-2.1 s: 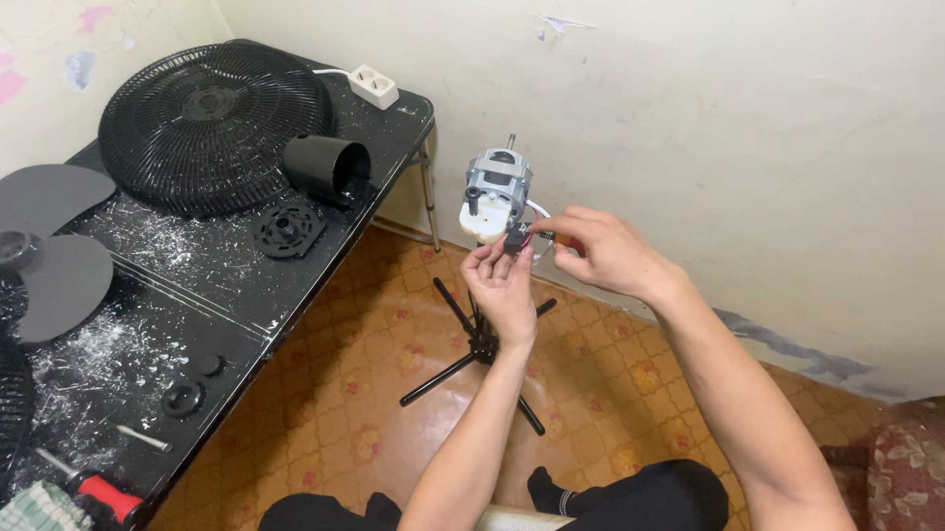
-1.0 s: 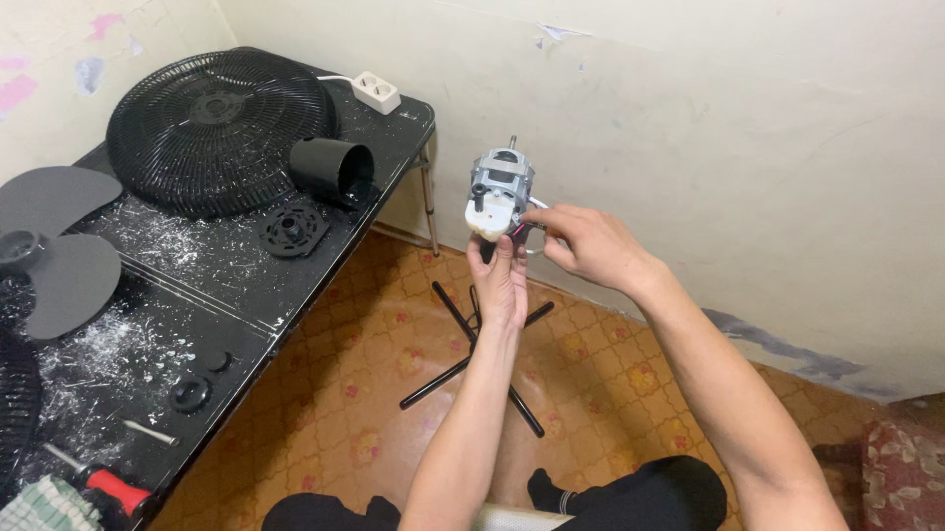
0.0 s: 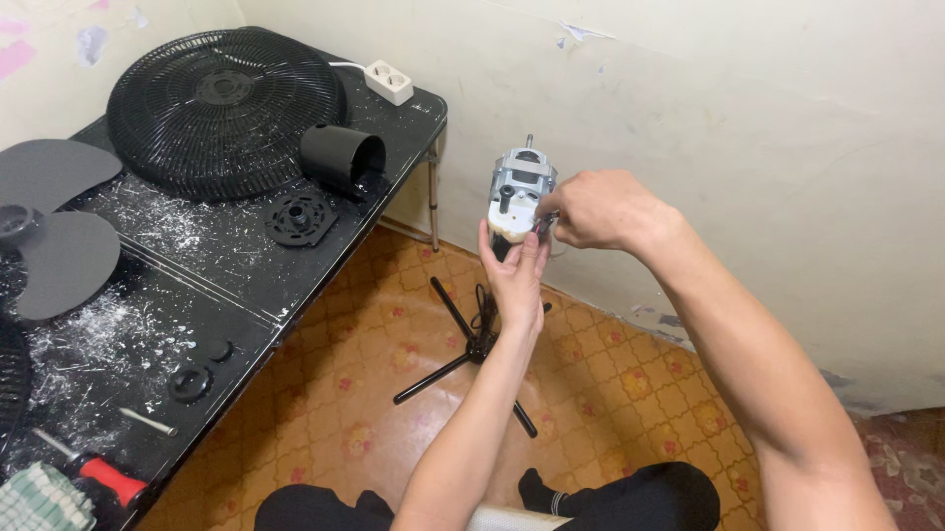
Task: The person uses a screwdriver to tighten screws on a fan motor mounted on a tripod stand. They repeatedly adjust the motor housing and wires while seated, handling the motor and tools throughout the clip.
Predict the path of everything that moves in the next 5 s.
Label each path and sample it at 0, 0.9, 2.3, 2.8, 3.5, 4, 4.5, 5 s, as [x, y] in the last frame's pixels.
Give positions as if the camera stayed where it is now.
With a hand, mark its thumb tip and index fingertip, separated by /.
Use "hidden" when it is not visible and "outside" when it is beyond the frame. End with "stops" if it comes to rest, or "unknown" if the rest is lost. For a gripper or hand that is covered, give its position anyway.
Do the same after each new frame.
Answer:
silver fan motor on black stand: [518, 192] [530, 188] [528, 193] [535, 194] stops
red and orange screwdriver: hidden hidden [593, 205] [597, 196] [579, 191] stops
left hand: [531, 240]/[489, 224] [535, 258]/[540, 221] [535, 253]/[540, 223] [550, 271]/[541, 228] [566, 253]/[548, 222] [569, 254]/[551, 223] [570, 249]/[547, 221] [569, 262]/[550, 227]
right hand: [567, 227]/[543, 220] [572, 230]/[552, 223] [593, 211]/[589, 192] [592, 193]/[608, 176] [571, 202]/[579, 173] [585, 181]/[582, 165] [586, 181]/[573, 157] [571, 182]/[565, 162]

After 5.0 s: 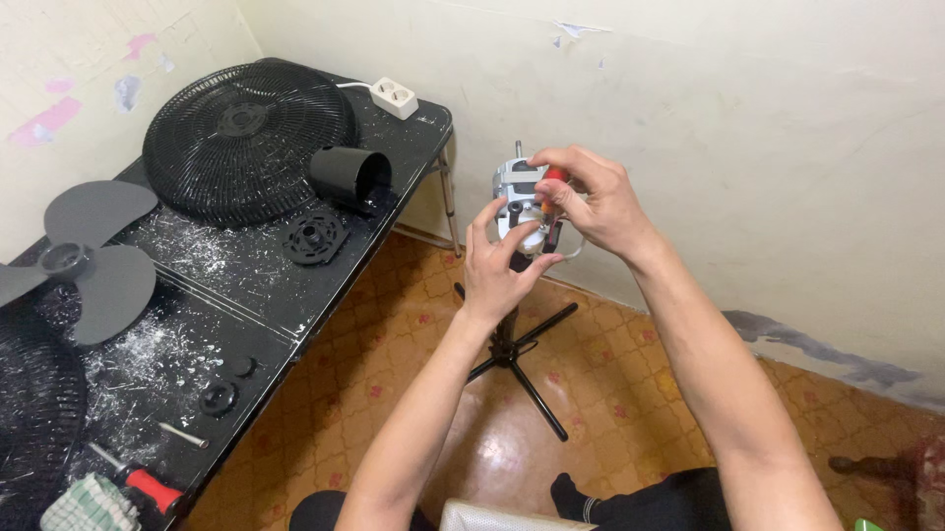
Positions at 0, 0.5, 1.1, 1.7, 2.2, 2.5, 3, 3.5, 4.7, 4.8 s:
red and orange screwdriver: [551, 192] [553, 194] [549, 192] [551, 189] [539, 186] [538, 184] [536, 184] [534, 186] [525, 194] [524, 196]
left hand: [558, 259]/[535, 226] [552, 260]/[532, 227] [546, 253]/[537, 226] [551, 218]/[544, 193] [540, 212]/[543, 199] [540, 211]/[540, 201] [538, 214]/[538, 201] [535, 214]/[537, 205] [532, 259]/[505, 211] [532, 259]/[507, 211]
right hand: [545, 180]/[537, 161] [550, 178]/[543, 163] [547, 174]/[538, 166] [539, 185]/[558, 171] [556, 236]/[555, 217] [559, 227]/[563, 217] [527, 256]/[553, 219] [528, 260]/[548, 230] [529, 178]/[506, 158] [528, 181]/[509, 164]

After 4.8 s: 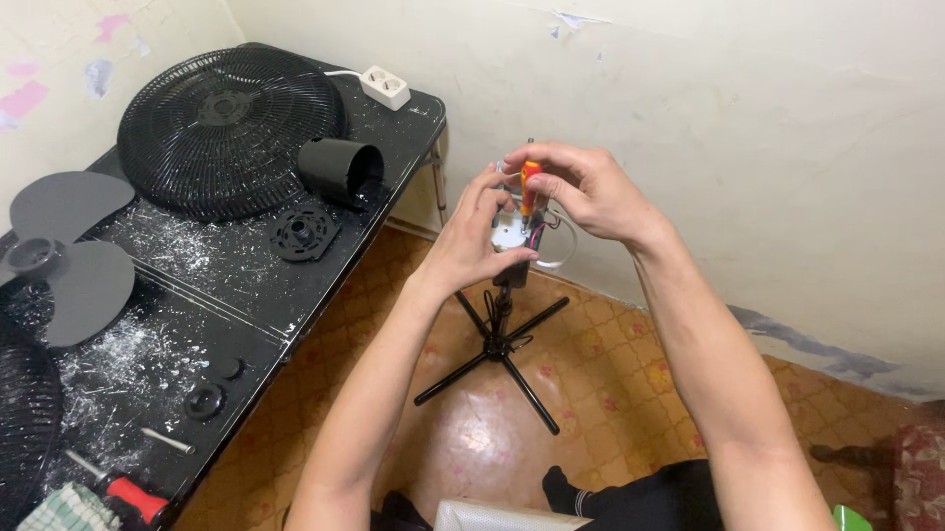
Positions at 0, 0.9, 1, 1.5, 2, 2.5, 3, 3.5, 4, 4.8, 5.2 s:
red and orange screwdriver: [529, 193] [541, 189] [545, 192] [556, 187] [570, 191] [561, 193] [566, 185] [564, 189] [559, 196] [569, 202] hidden
left hand: [534, 256]/[509, 207] [554, 252]/[521, 193] [558, 251]/[521, 189] [559, 254]/[506, 179] [556, 256]/[512, 185] [567, 247]/[515, 186] [560, 249]/[526, 197] [559, 254]/[528, 200] [562, 257]/[529, 204] [561, 257]/[530, 203] [571, 249]/[525, 181]
right hand: [534, 177]/[514, 159] [535, 179]/[527, 160] [547, 173]/[533, 162] [562, 175]/[552, 161] [566, 177]/[569, 163] [561, 178]/[543, 165] [585, 169]/[560, 141] [562, 175]/[552, 159] [560, 187]/[555, 165] [559, 201]/[562, 181] [592, 217]/[586, 208]

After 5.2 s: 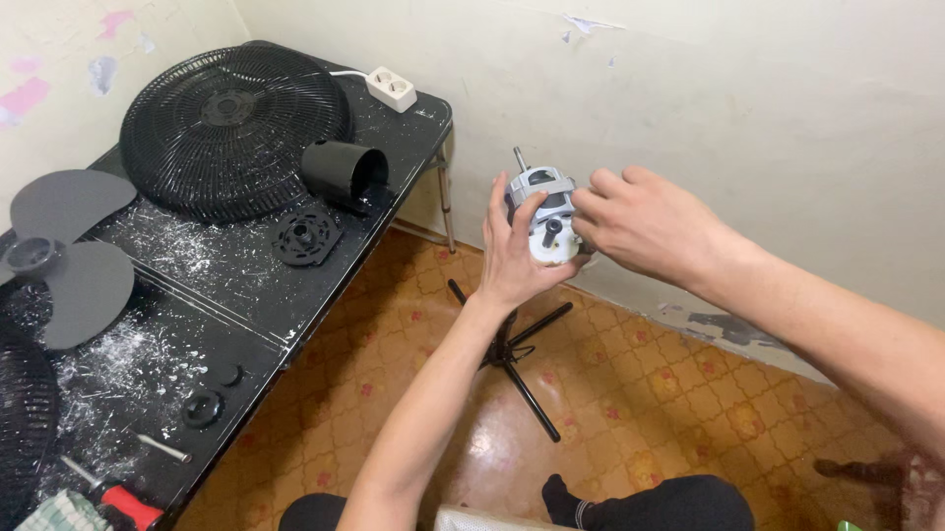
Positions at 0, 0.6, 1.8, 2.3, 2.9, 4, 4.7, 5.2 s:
silver fan motor on black stand: [543, 209] [554, 217] [547, 214] [543, 212] [546, 211] [533, 219] [523, 254] [525, 252]
red and orange screwdriver: hidden hidden [611, 272] [631, 249] [620, 216] [599, 239] [601, 234] [539, 261]
left hand: [582, 261]/[538, 192] [595, 265]/[563, 202] [571, 271]/[549, 198] [569, 252]/[493, 180] [607, 261]/[523, 223] [542, 265]/[542, 259] [534, 304]/[472, 235] [553, 301]/[491, 239]
right hand: [607, 231]/[601, 221] [615, 230]/[630, 235] [575, 270]/[602, 271] [629, 262]/[624, 235] [632, 228]/[633, 212] [576, 248]/[578, 249] [608, 248]/[602, 228] [583, 257]/[538, 253]

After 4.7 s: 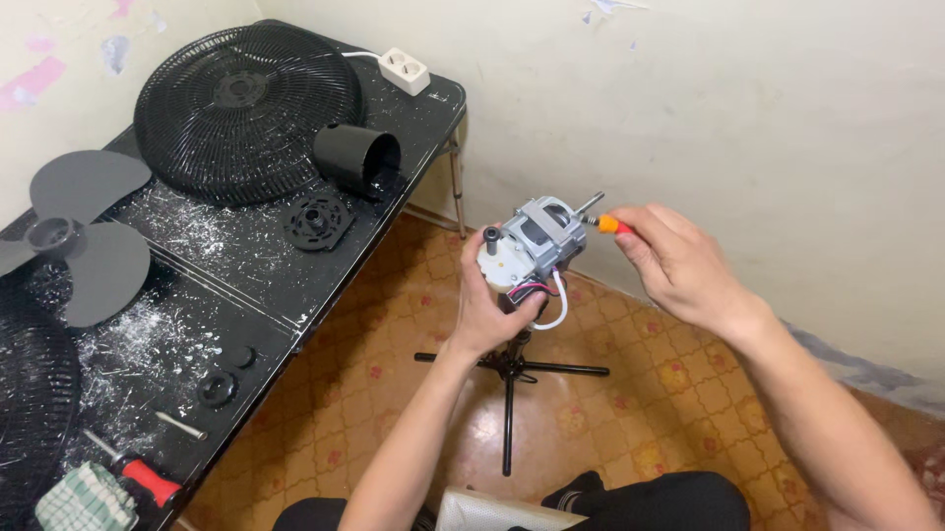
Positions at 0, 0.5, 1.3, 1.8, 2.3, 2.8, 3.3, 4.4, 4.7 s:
silver fan motor on black stand: [532, 245] [534, 244] [536, 245] [550, 250] [557, 250] [553, 251] [564, 254] [562, 242] [552, 245]
red and orange screwdriver: [611, 226] [547, 252] hidden hidden hidden hidden hidden [624, 248] [616, 244]
left hand: [542, 296]/[481, 226] [561, 294]/[499, 230] [560, 294]/[504, 233] [581, 299]/[519, 241] [571, 325]/[539, 251] [578, 322]/[537, 254] [568, 321]/[545, 264] [571, 302]/[528, 246] [538, 319]/[501, 239]
right hand: [618, 240]/[613, 219] [592, 249]/[547, 244] [578, 271]/[549, 265] [588, 275]/[598, 262] [601, 255]/[574, 242] [600, 273]/[586, 247] [599, 284]/[615, 257] [597, 256]/[607, 248] [582, 258]/[601, 248]

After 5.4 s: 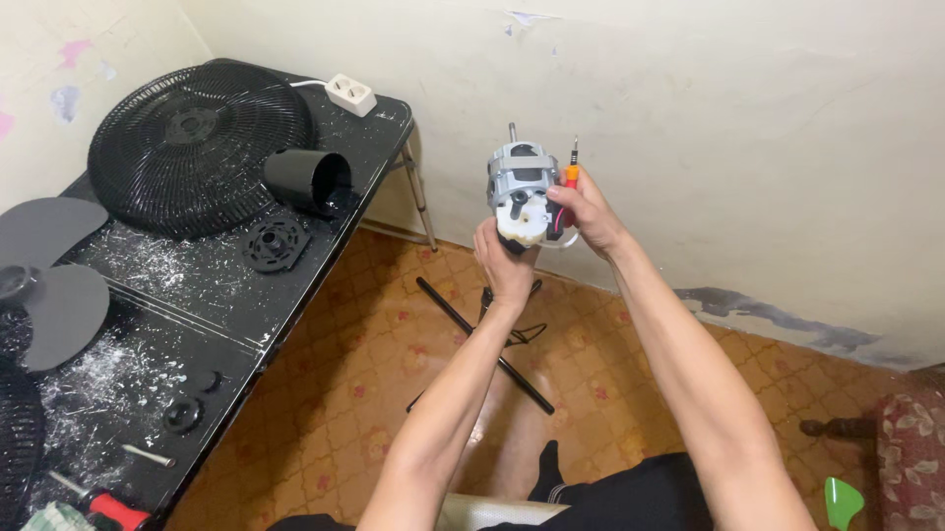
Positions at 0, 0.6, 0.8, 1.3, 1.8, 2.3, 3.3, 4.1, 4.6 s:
silver fan motor on black stand: [521, 189] [457, 182] [460, 195] [465, 195] [466, 198] [467, 198] [462, 197] [429, 201] [429, 201]
red and orange screwdriver: [571, 174] [550, 201] [532, 218] [535, 240] [539, 233] [535, 242] [530, 248] [418, 281] [249, 321]
left hand: [538, 241]/[501, 217] [493, 240]/[424, 176] [490, 248]/[431, 173] [461, 249]/[437, 180] [482, 256]/[433, 180] [469, 261]/[443, 185] [460, 257]/[431, 190] [418, 299]/[405, 257] [243, 316]/[223, 309]
right hand: [552, 189]/[550, 182] [519, 221]/[538, 209] [505, 242]/[514, 221] [506, 251]/[513, 241] [509, 247]/[513, 241] [501, 256]/[513, 249] [504, 254]/[518, 251] [415, 281]/[417, 267] [378, 312]/[372, 295]

